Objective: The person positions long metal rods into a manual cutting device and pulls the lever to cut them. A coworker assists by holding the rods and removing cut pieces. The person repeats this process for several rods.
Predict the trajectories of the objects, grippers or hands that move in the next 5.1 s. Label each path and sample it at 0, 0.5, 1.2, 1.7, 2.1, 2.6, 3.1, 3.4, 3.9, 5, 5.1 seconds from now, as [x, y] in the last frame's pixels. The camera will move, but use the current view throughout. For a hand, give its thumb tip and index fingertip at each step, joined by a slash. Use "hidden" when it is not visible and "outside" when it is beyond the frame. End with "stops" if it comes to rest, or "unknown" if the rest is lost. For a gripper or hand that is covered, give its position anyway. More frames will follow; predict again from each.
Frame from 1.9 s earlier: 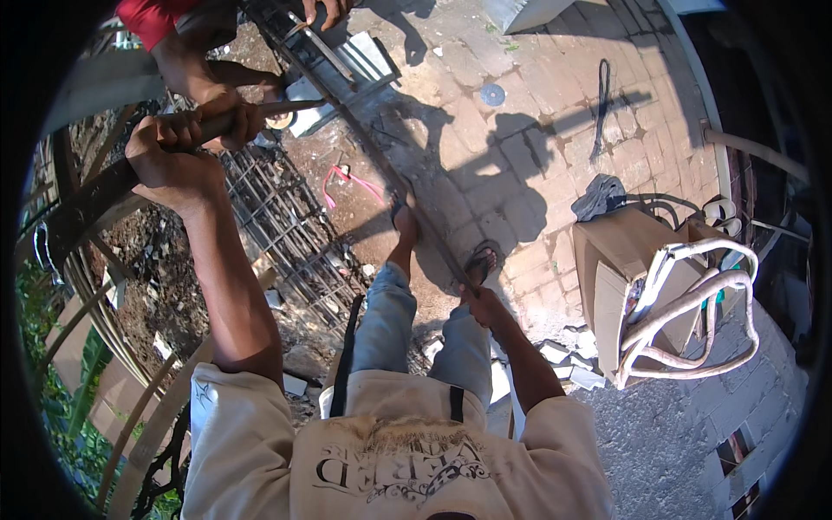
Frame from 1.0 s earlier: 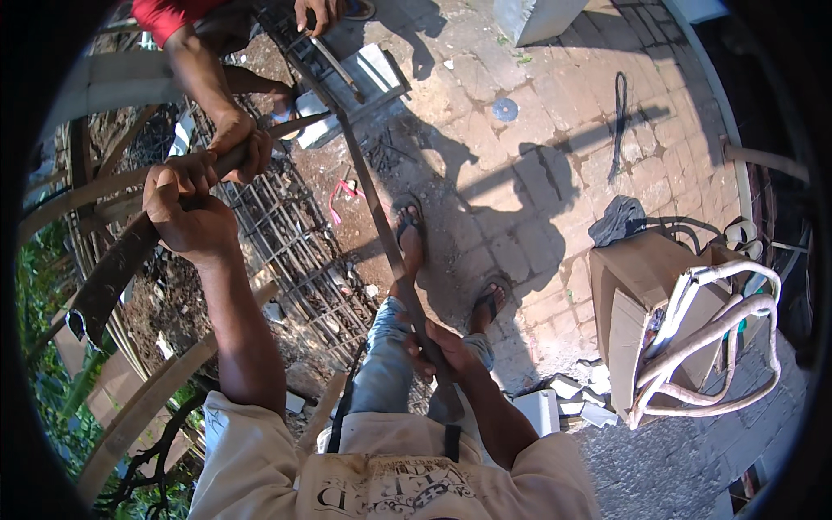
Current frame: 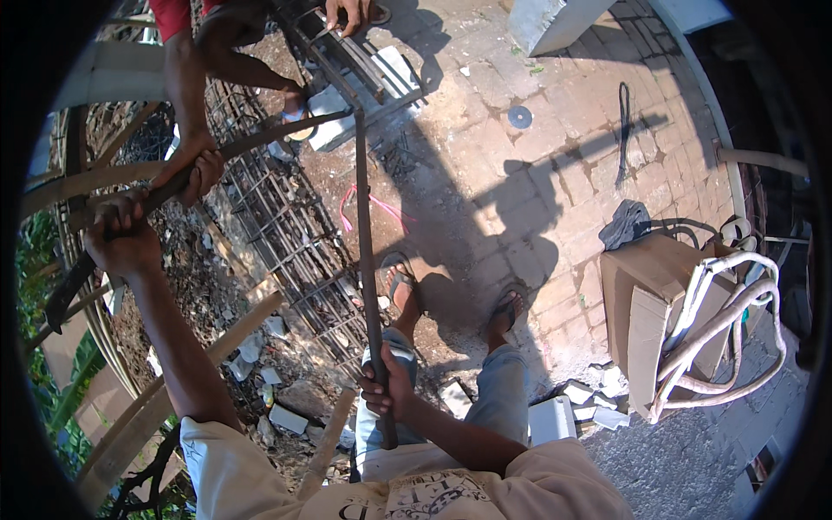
long steel bending bar with hooked end: [367, 260] [437, 240] [468, 204] [473, 216] [359, 255] [367, 257] [436, 252] [491, 209] [492, 196] [510, 186] [525, 185]
dark metal pipe lever with split, flared end: [175, 185] [235, 123] [338, 13] [221, 109] [203, 165] [204, 190] [244, 126] [272, 98] [256, 109] [243, 168] [242, 171]
left hand: [95, 218]/[111, 226] [187, 100]/[192, 133] outside [227, 43]/[217, 86] [145, 177]/[151, 200] [135, 253]/[147, 260] [205, 114]/[210, 148] [276, 0]/[281, 54] outside/[304, 59] [216, 92]/[244, 110] [249, 103]/[224, 114]
right hand: [392, 346]/[376, 377] [540, 330]/[493, 294] [564, 280]/[559, 284] [547, 319]/[533, 314] [350, 374]/[344, 375] [377, 357]/[366, 382] [529, 328]/[488, 288] [655, 298]/[602, 321] [613, 289]/[597, 301] [607, 249]/[599, 246] [598, 255]/[588, 240]

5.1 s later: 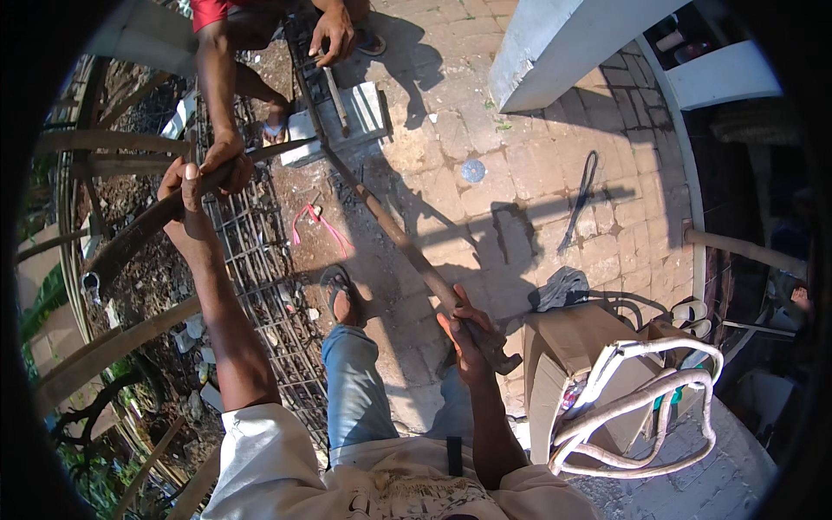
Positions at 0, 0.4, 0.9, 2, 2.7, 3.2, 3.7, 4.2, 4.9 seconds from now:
long steel bending bar with hooked end: [406, 246] [358, 254] [379, 236] [388, 229] [401, 225] [409, 195] [426, 186] [414, 174] [376, 193]
dark metal pipe lever with split, flared end: [204, 185] [192, 135] stops
left hand: [188, 170]/[181, 162] [339, 179]/[352, 196] [338, 187]/[355, 199] [349, 185]/[371, 202] [366, 184]/[385, 194] [383, 163]/[390, 173] [388, 162]/[404, 174] [357, 154]/[381, 160] [301, 197]/[315, 209]
right hand: [461, 320]/[457, 304] [416, 361]/[402, 317] [446, 334]/[432, 336] [453, 311]/[466, 325] [487, 344]/[492, 350] [473, 252]/[489, 273] [493, 223]/[505, 240] [478, 204]/[498, 220] [440, 259]/[450, 269]

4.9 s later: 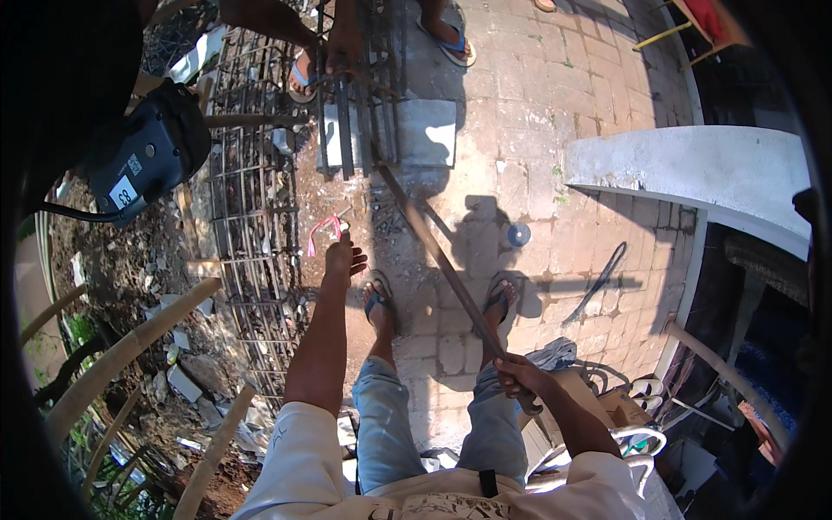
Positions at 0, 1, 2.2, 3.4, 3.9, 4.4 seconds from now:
long steel bending bar with hooked end: [442, 261] [500, 266] [455, 395] [402, 471] [353, 453] [386, 475]
left hand: [344, 228]/[355, 243] [363, 329]/[366, 338] [240, 412]/[245, 423] [252, 390]/[257, 390] [235, 368]/[245, 377] [282, 404]/[286, 407]
right hand: [498, 361]/[503, 370] [565, 345]/[572, 334] [473, 458]/[473, 457] [403, 517]/[410, 510] [384, 509]/[400, 499] [402, 515]/[416, 504]

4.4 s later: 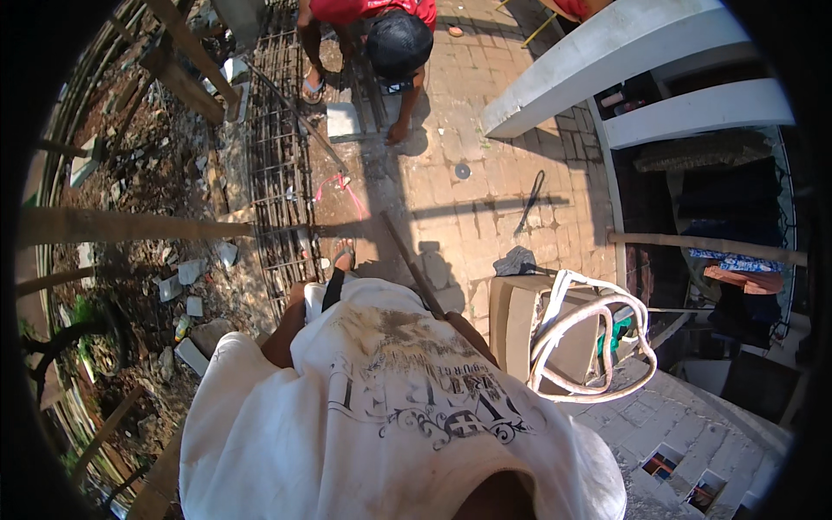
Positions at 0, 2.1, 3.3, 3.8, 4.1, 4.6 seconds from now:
long steel bending bar with hooked end: [413, 269] [420, 277] [401, 248] [419, 244] [405, 232] [373, 221]
left hand: [315, 279]/[316, 288] [319, 280]/[318, 290] [333, 255]/[328, 263] [340, 262]/[333, 265] [358, 224]/[348, 212] [373, 207]/[369, 224]
right hand: [435, 307]/[443, 319] [427, 312]/[437, 330] [420, 301]/[428, 307] [434, 305]/[440, 310] [421, 284]/[423, 288] [389, 288]/[397, 288]

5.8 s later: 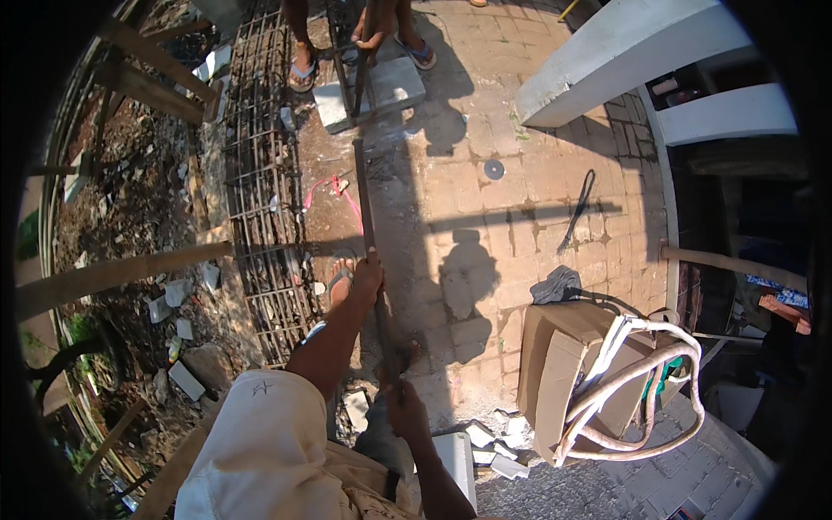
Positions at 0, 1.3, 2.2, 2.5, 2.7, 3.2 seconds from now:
long steel bending bar with hooked end: [374, 276] [368, 268] [378, 256] [381, 254] stops
left hand: [372, 246]/[380, 265] [364, 234]/[374, 254] [367, 228]/[384, 247] [365, 227]/[387, 246] [367, 227]/[388, 245] [365, 219]/[386, 237]
right hand: [390, 389]/[396, 381] [380, 377]/[377, 380] [409, 363]/[412, 362] [409, 363]/[414, 359] [412, 360]/[418, 356] [409, 354]/[419, 342]

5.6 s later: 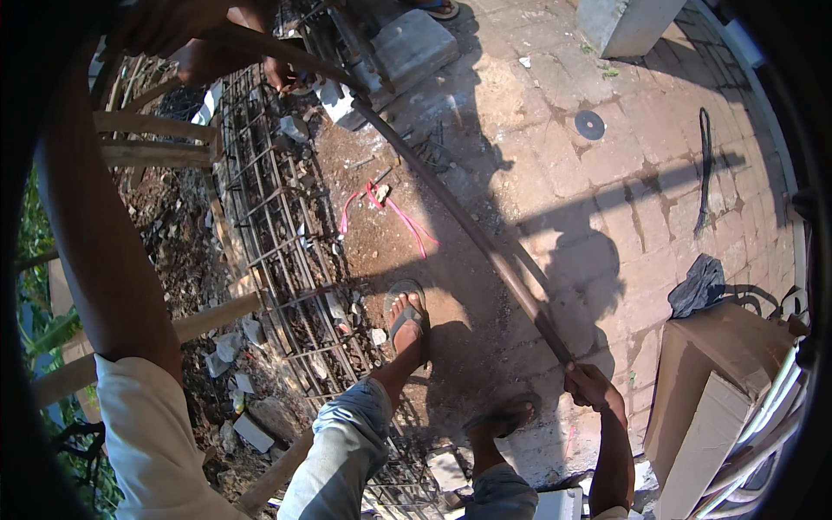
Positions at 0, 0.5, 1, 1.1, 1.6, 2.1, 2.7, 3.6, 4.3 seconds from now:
long steel bending bar with hooked end: [481, 242] [416, 272] [412, 259] [405, 260] [382, 271] [392, 282] [376, 334] [132, 188] hidden
dark metal pipe lever with split, flared end: hidden [170, 31] [160, 22] hidden hidden hidden [134, 44] [147, 7] hidden
right hand: [564, 362]/[567, 389] [467, 443]/[466, 465] [467, 429]/[463, 464] [463, 436]/[458, 475] [459, 471]/outside outside/[467, 480] outside unknown

